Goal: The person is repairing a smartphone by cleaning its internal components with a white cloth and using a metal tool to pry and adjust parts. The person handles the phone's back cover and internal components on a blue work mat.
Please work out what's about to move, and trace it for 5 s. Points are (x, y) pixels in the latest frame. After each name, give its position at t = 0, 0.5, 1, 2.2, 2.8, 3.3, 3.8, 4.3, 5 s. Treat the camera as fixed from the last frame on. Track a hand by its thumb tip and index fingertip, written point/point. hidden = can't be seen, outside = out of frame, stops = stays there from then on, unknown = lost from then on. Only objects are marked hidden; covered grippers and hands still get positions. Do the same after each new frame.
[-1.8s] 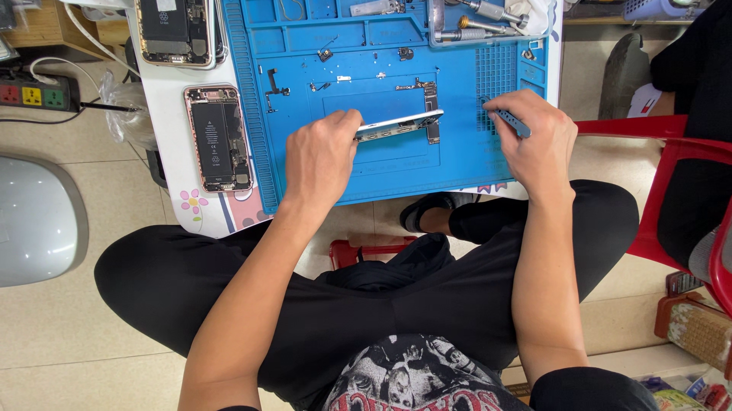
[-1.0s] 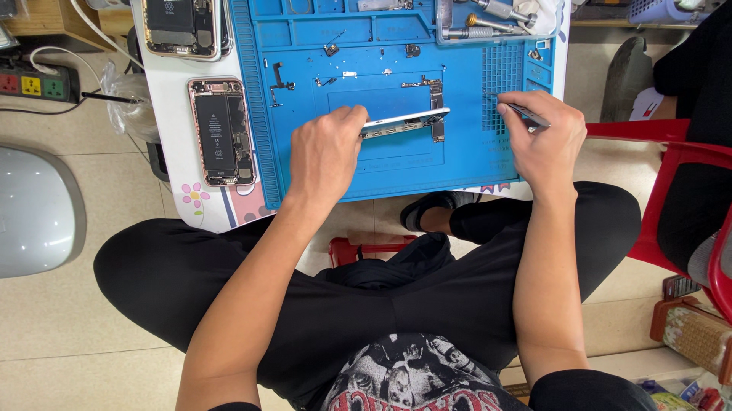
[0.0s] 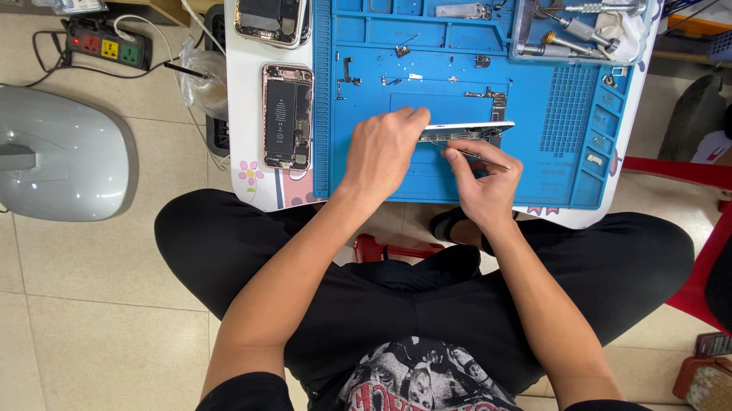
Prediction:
curved metal tweezers: (475, 156) (467, 155) (468, 156) (470, 158) (469, 158) (469, 159) (579, 166) (533, 154) (530, 127)
left hand: (406, 122)/(421, 127) (409, 122)/(424, 125) (407, 123)/(422, 127) (404, 122)/(422, 126) (406, 124)/(422, 125) (405, 125)/(423, 123) (388, 131)/(408, 134) (400, 129)/(409, 135) (398, 131)/(406, 140)
right hand: (451, 147)/(448, 142) (447, 145)/(442, 141) (444, 145)/(441, 143) (444, 146)/(440, 145) (443, 146)/(441, 146) (444, 146)/(442, 146) (562, 132)/(549, 142) (536, 143)/(518, 125) (583, 34)/(592, 10)

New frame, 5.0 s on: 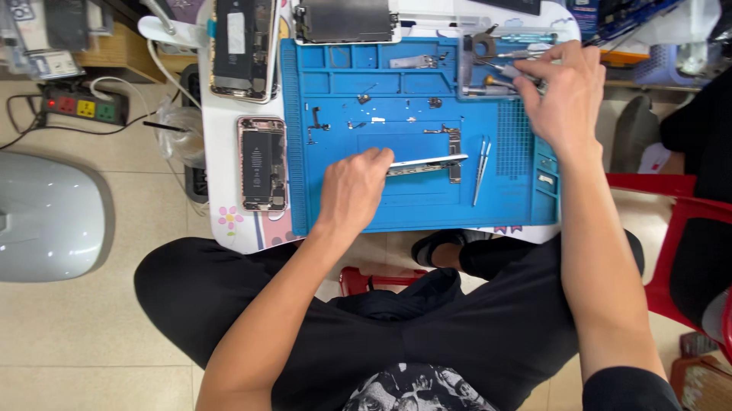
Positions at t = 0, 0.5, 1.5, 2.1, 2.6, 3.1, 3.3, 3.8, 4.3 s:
silver precision screwdriver: (518, 74) (549, 108) (411, 170) (415, 170) (414, 171) (412, 171) (412, 170) (406, 175) (389, 171)
left hand: (368, 168)/(376, 176) (363, 169)/(380, 172) (374, 169)/(388, 159) (371, 165)/(384, 164) (371, 162)/(383, 165) (370, 161)/(386, 160) stops
right hand: (518, 76)/(522, 57) (535, 99)/(539, 100) (410, 168)/(411, 168) (411, 166)/(415, 165) (410, 167)/(414, 165) (409, 166)/(413, 165) (409, 165)/(413, 165) (405, 169)/(409, 169) (395, 162)/(393, 160)

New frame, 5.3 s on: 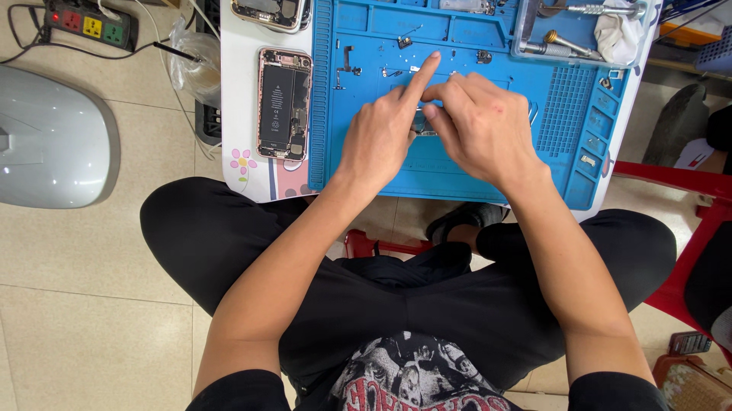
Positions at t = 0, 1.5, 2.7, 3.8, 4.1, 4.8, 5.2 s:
silver phone back housing: (455, 121) (451, 120) (454, 121) (460, 119) (459, 119) (451, 108) (445, 102)
silver precision screwdriver: hidden hidden hidden (531, 149) (438, 145) (433, 143) (439, 141)
left hand: (402, 121)/(433, 58) (398, 128)/(412, 87) (398, 125)/(401, 113) (401, 134)/(409, 114) (404, 135)/(416, 110) (412, 130)/(421, 84) (413, 114)/(414, 72)
right hand: (432, 100)/(433, 102) (429, 92)/(421, 88) (429, 97)/(424, 96) (556, 133)/(522, 150) (430, 140)/(431, 138) (432, 138)/(426, 136) (443, 143)/(431, 136)

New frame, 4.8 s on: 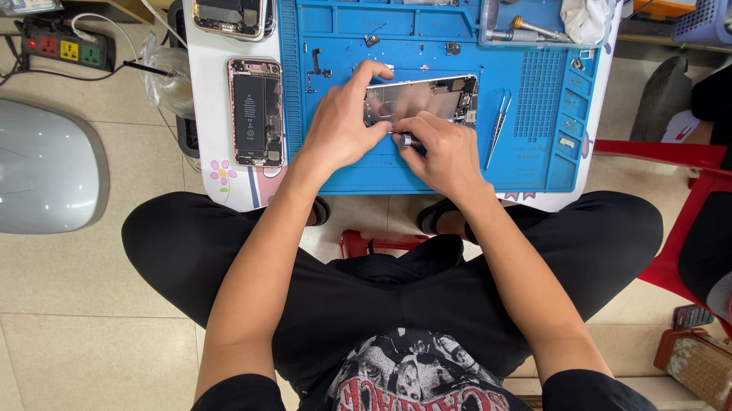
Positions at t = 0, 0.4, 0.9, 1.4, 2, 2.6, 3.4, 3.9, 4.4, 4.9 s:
silver precision screwdriver: (406, 139) (412, 137) (410, 136) (406, 135) (405, 134) (395, 140) (390, 142) (388, 142) (399, 148) (396, 147)
left hand: (384, 128)/(387, 81) (383, 112)/(379, 71) (383, 111)/(384, 75) (384, 113)/(385, 74) (383, 110)/(383, 76) (378, 115)/(382, 81) (365, 138)/(380, 81) (363, 136)/(380, 78) (371, 135)/(383, 81) (370, 138)/(381, 82)
right hand: (405, 134)/(399, 133) (416, 138)/(402, 133) (407, 135)/(400, 133) (395, 135)/(401, 132) (408, 134)/(400, 131) (397, 140)/(390, 139) (393, 142)/(378, 137) (388, 140)/(377, 140) (388, 141)/(383, 141) (391, 143)/(383, 144)

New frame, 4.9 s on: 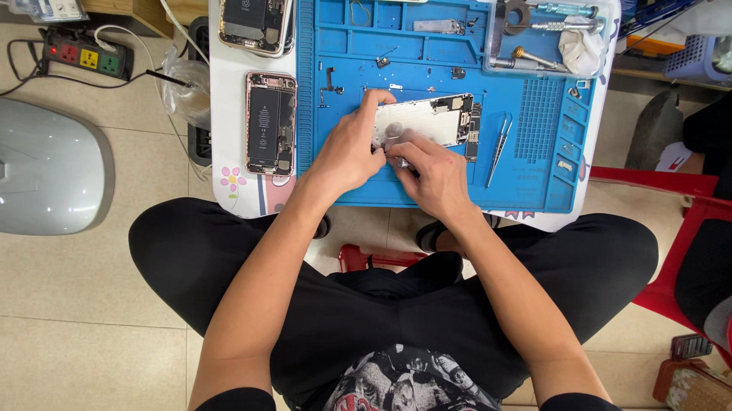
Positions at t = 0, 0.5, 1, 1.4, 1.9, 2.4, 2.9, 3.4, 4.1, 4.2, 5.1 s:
silver phone back housing: (422, 123) (423, 122) (424, 122) (424, 123) (429, 129) (434, 137) (433, 134) (431, 132) stops
silver precision screwdriver: (403, 162) (409, 162) (408, 171) (407, 169) (410, 175) (408, 166) (406, 155) (430, 169) (607, 44) (591, 40) (586, 60)
left hand: (378, 153)/(391, 101) (380, 150)/(392, 101) (379, 152)/(392, 107) (377, 152)/(391, 108) (375, 156)/(396, 115) (378, 156)/(401, 128) (377, 156)/(399, 125) (376, 156)/(397, 122) (377, 144)/(399, 110) (377, 143)/(398, 111) (374, 147)/(393, 109)
right hand: (398, 159)/(390, 159) (399, 159)/(391, 157) (415, 159)/(394, 157) (413, 163)/(396, 157) (409, 166)/(395, 159) (400, 154)/(402, 153) (410, 160)/(404, 157) (406, 158)/(412, 162) (566, 49)/(570, 33) (559, 46)/(562, 29) (514, 141)/(506, 144)

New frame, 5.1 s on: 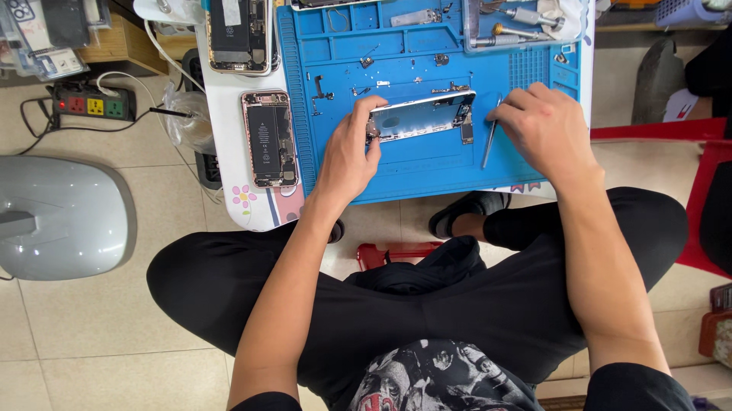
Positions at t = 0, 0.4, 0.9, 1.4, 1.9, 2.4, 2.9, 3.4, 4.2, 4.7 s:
curved metal tweezers: (491, 132) (595, 133) (554, 102) (546, 107) (541, 107) (542, 106) (544, 106) (544, 106) (451, 138) (423, 140)
left hand: (371, 143)/(383, 103) (378, 137)/(386, 105) (376, 140)/(384, 107) (377, 140)/(383, 109) (375, 139)/(381, 108) (376, 140)/(382, 109) (377, 139)/(381, 108) (373, 142)/(382, 109) (371, 142)/(383, 110) (373, 142)/(386, 119)
right hand: (507, 115)/(500, 118) (562, 127)/(569, 123) (533, 102)/(537, 95) (529, 104)/(529, 97) (525, 102)/(526, 97) (526, 103)/(527, 96) (528, 103)/(527, 95) (530, 102)/(526, 96) (424, 143)/(426, 138) (404, 140)/(402, 136)

